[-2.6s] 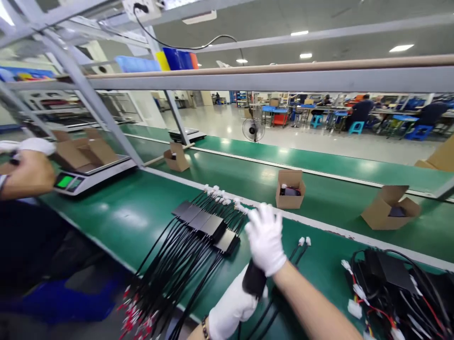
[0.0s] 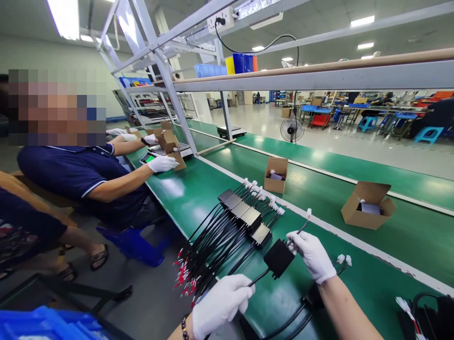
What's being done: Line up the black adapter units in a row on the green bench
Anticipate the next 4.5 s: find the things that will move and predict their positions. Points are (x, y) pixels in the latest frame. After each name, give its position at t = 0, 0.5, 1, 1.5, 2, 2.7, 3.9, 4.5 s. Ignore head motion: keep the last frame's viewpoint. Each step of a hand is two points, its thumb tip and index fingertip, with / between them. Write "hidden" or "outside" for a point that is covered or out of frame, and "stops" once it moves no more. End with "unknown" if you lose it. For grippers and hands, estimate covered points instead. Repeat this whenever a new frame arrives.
black adapter unit with cables: (279, 258) (262, 233) stops
black adapter unit with cables: (315, 289) (315, 289) (315, 289) (310, 292) (289, 266) (292, 269) (299, 281) (303, 281)
left hand: (251, 291)/(252, 297) (225, 282)/(218, 294) (206, 276)/(205, 263) (307, 314)/(311, 288) (282, 290)/(283, 280) (291, 296)/(295, 269) (297, 305)/(286, 266) (298, 302)/(298, 286)
right hand: (290, 233)/(287, 239) (269, 215)/(272, 222) (286, 207)/(288, 217) (328, 246)/(321, 248) (317, 255)/(305, 261) (287, 279)/(307, 244) (312, 254)/(308, 267) (317, 254)/(306, 258)

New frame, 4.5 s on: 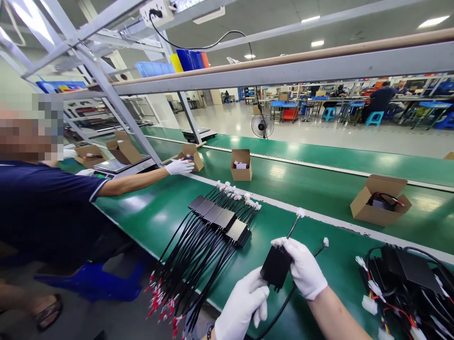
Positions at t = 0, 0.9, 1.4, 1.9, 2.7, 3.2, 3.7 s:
black adapter unit with cables: (276, 266) (273, 269) (272, 268) (271, 267) (290, 242) (293, 237) (293, 238)
right hand: (284, 238)/(276, 244) (289, 239)/(295, 214) (311, 203)/(314, 192) (277, 239)/(271, 248) unknown

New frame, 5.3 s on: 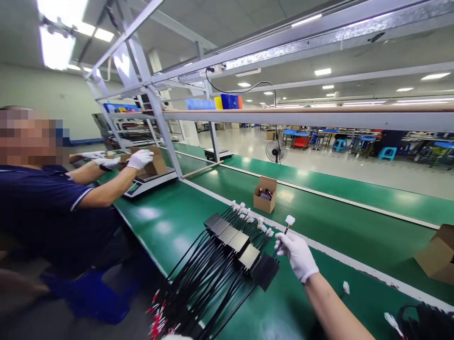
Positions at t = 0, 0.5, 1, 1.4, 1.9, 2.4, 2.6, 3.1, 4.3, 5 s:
black adapter unit with cables: (265, 271) (250, 250) stops
black adapter unit with cables: hidden hidden hidden hidden (322, 321) (293, 315) (288, 312) (288, 317) (292, 322) (290, 312)
right hand: (280, 234)/(277, 239) (265, 220)/(262, 221) (259, 224)/(258, 229) (273, 242)/(272, 239) (327, 308)/(323, 303) (303, 293)/(297, 309) (296, 299)/(286, 287) (302, 290)/(284, 289) unknown

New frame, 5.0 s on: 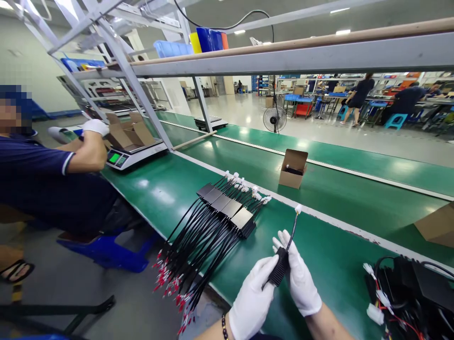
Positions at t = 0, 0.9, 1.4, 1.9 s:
black adapter unit with cables: (278, 267) (283, 268) (271, 266) (267, 257)
left hand: (271, 281)/(280, 257) (280, 307)/(288, 272) (276, 282)/(268, 251) (254, 282)/(252, 256)
right hand: (286, 251)/(285, 232) (286, 244)/(280, 246) (285, 249)/(275, 241) (269, 244)/(268, 238)

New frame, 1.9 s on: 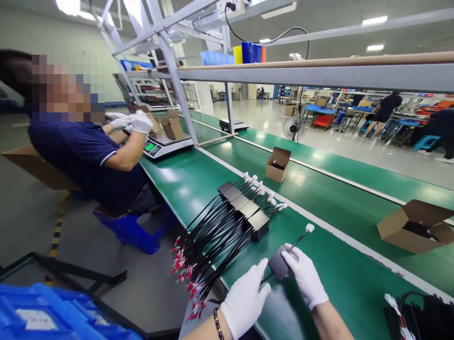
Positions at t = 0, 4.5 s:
black adapter unit with cables: (280, 263) (271, 238)
right hand: (284, 250)/(282, 245) (282, 257)/(290, 238)

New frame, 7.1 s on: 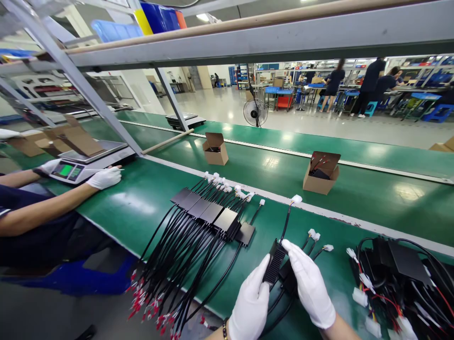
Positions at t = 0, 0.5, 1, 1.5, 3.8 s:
black adapter unit with cables: (274, 265) (271, 261) (263, 260) (264, 272) (258, 277)
left hand: (264, 283)/(267, 258) (265, 280)/(269, 255) (263, 278)/(266, 269) (257, 293)/(263, 291) (266, 295)/(264, 270)
right hand: (293, 256)/(283, 244) (264, 271)/(282, 237) (290, 233)/(280, 229) (290, 239)/(278, 233) (279, 218)/(284, 201)

